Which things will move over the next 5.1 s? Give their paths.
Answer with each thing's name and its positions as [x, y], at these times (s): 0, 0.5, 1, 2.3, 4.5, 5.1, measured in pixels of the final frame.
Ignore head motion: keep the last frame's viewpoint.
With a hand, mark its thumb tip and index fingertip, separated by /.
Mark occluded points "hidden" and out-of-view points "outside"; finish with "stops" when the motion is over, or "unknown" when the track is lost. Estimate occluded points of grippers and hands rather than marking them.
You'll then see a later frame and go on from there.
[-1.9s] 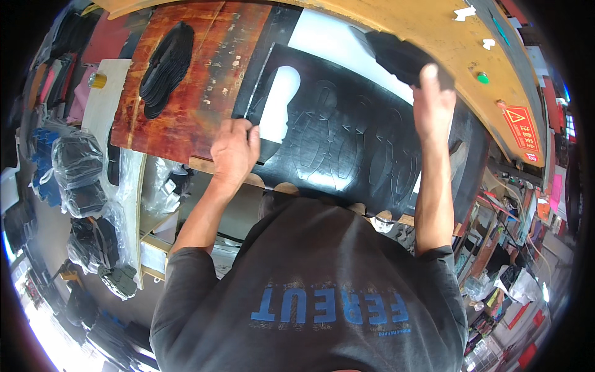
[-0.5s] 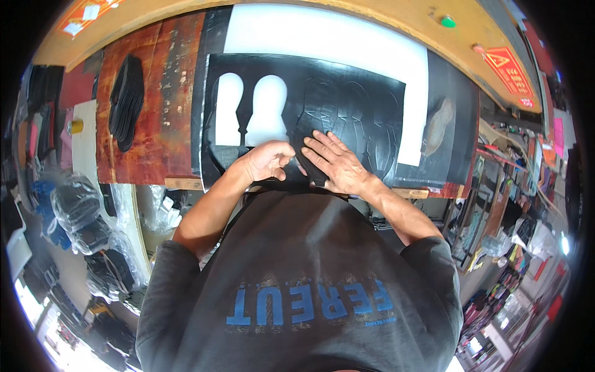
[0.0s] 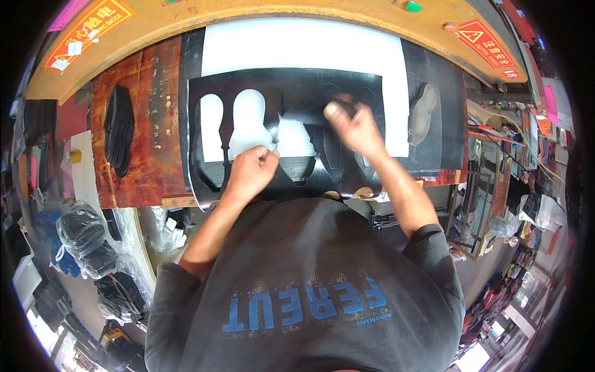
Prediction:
black rubber sheet with sole cutouts: [286, 130] [287, 136] [287, 133] [289, 132] [309, 131] [309, 131]
small bunch of black soles: [316, 104] [421, 50] [335, 146] [363, 155] [327, 63] [341, 119]
left hand: [276, 151]/[268, 162] [288, 163]/[287, 168] [318, 135]/[325, 159] [347, 129]/[355, 158] [322, 76]/[311, 66] [356, 91]/[344, 117]
right hand: [326, 114]/[327, 112] [466, 53]/[453, 45] [349, 181]/[329, 156] [371, 189]/[365, 157] [353, 56]/[344, 58] [383, 109]/[359, 110]

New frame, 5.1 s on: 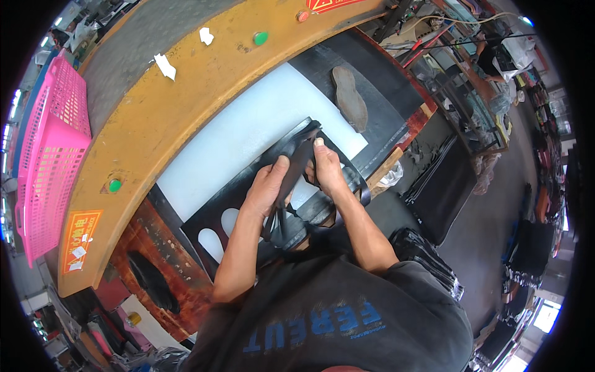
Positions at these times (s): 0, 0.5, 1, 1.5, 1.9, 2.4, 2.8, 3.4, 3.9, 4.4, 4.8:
black rubber sheet with sole cutouts: [260, 209] [260, 209] [260, 209] [260, 209] [260, 209] [260, 209] [260, 209] [260, 209] [260, 209] [260, 209] [292, 204]
small bunch of black soles: [293, 177] [313, 172] [226, 186] [175, 267] [140, 288] [146, 269] [149, 271] [156, 277] [138, 298] [159, 277] hidden
left hand: [281, 152]/[292, 174] [288, 145]/[293, 165] [198, 167]/[212, 186] [156, 267]/[177, 265] [132, 288]/[139, 293] [145, 259]/[143, 269] [139, 262]/[142, 272] [151, 272]/[154, 281] [129, 296]/[136, 306] [162, 273]/[160, 286] [216, 257]/[229, 262]
right hand: [316, 138]/[302, 153] [320, 203]/[320, 193] [442, 170]/[435, 176] [380, 184]/[380, 187] [384, 186]/[384, 187] [384, 196]/[385, 198] [379, 202]/[381, 205] [375, 201]/[377, 204] [377, 203]/[379, 205] [370, 202]/[370, 206] [375, 178]/[373, 182]

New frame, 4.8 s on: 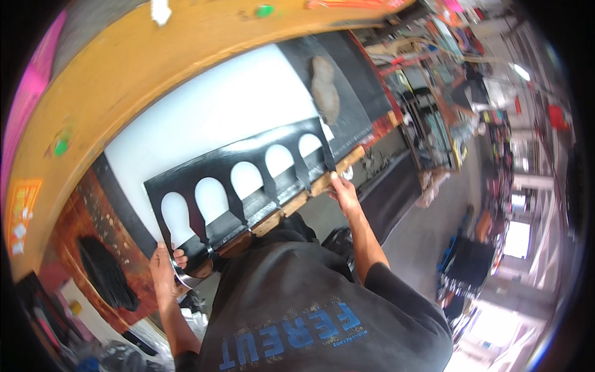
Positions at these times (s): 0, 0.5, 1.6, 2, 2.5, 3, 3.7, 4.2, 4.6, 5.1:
black rubber sheet with sole cutouts: [244, 191] [255, 199] [361, 317] [347, 294] [347, 294] hidden hidden hidden hidden hidden
left hand: [159, 243]/[172, 248] [207, 237]/[207, 237] [391, 281]/[395, 282] [364, 187]/[358, 185] [359, 197]/[353, 199] [349, 238]/[347, 248] [238, 295]/[241, 292] [119, 305]/[113, 303] [120, 294]/[102, 282] [112, 296]/[97, 277]
right hand: [333, 176]/[329, 179] [335, 210]/[332, 213] [361, 366]/[361, 366] [325, 301]/[325, 301] [389, 248]/[388, 249] [393, 226]/[392, 226] [320, 223]/[319, 224] [225, 278]/[218, 276] [182, 279]/[178, 275] [174, 268]/[174, 263]

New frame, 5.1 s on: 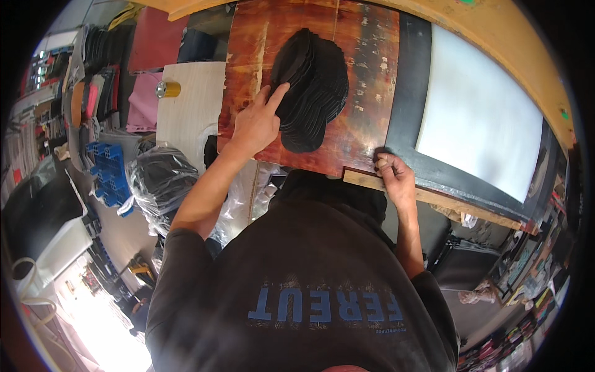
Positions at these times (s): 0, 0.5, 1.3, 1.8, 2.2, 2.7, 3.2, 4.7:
thick stack of black soles: [310, 89] [310, 89] [310, 89] [299, 84] [296, 77] [282, 83] [267, 123] [275, 305]
left hand: [272, 116]/[282, 84] [277, 111]/[269, 83] [296, 111]/[272, 83] [314, 125]/[277, 81] [316, 124]/[284, 87] [266, 98]/[275, 88] [280, 131]/[294, 101] [265, 312]/[252, 291]
right hand: [380, 161]/[378, 157] [380, 159]/[379, 154] [361, 125]/[360, 119] [320, 91]/[325, 91] [310, 53]/[331, 54] [293, 78]/[307, 58] [290, 135]/[288, 96] [49, 204]/[32, 196]

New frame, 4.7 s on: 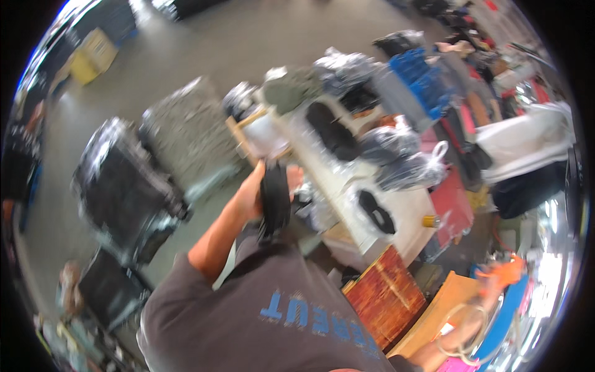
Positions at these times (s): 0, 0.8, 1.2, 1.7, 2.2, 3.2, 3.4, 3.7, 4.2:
thick stack of black soles: [275, 197] [132, 214] [80, 199] [72, 189] [79, 188] [234, 207] [238, 209] [233, 212] [255, 219]
orange air blow gun with hose: [502, 272] [180, 237] [129, 214] [129, 200] [140, 177] [167, 170] [174, 175] [203, 194] [287, 229]
left hand: [262, 160]/[294, 169] [105, 210]/[118, 185] [60, 196]/[66, 179] [45, 186]/[56, 170] [68, 177]/[77, 164] [240, 220]/[237, 212] [249, 216]/[249, 206] [249, 226]/[246, 208] [280, 230]/[283, 214]
right hand: [502, 265]/[515, 255] [198, 240]/[200, 226] [144, 216]/[148, 204] [147, 206]/[149, 196] [150, 189]/[155, 179] [163, 168]/[168, 157] [168, 175]/[173, 160] [200, 205]/[207, 189] [301, 243]/[303, 230]

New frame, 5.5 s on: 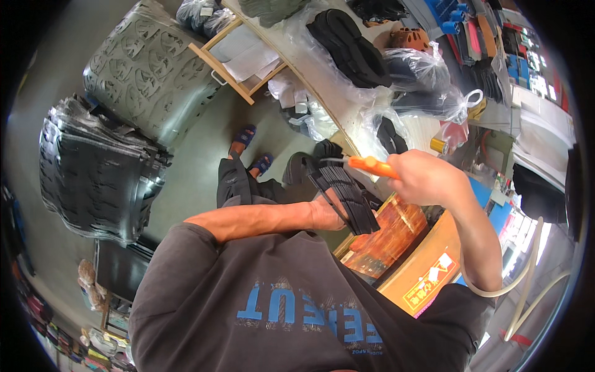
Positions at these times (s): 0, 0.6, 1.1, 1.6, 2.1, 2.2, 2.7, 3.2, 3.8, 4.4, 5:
thick stack of black soles: [342, 191] [351, 160] [394, 198] [398, 237] [382, 208] [378, 209] [379, 177] [365, 198] [329, 210] [310, 238] [307, 243]
orange air blow gun with hose: [372, 166] [373, 246] [376, 272] [355, 292] [434, 304] [489, 324] [388, 256] [304, 305] [307, 297] [282, 325] [252, 338]
left hand: [359, 214]/[369, 206] [375, 148]/[381, 141] [432, 201]/[406, 204] [447, 221]/[428, 232] [394, 221]/[389, 216] [390, 221]/[396, 209] [384, 188]/[382, 187] [374, 205]/[368, 207] [352, 215]/[341, 216] [338, 241]/[326, 242] [335, 243]/[324, 244]
right hand: [395, 184]/[399, 175] [381, 262]/[383, 249] [358, 286]/[366, 282] [342, 305]/[348, 302] [424, 313]/[428, 303] [479, 320]/[482, 312] [383, 257]/[385, 250] [306, 303]/[300, 301] [303, 298]/[298, 296] [284, 325]/[281, 320] [252, 334]/[248, 330]

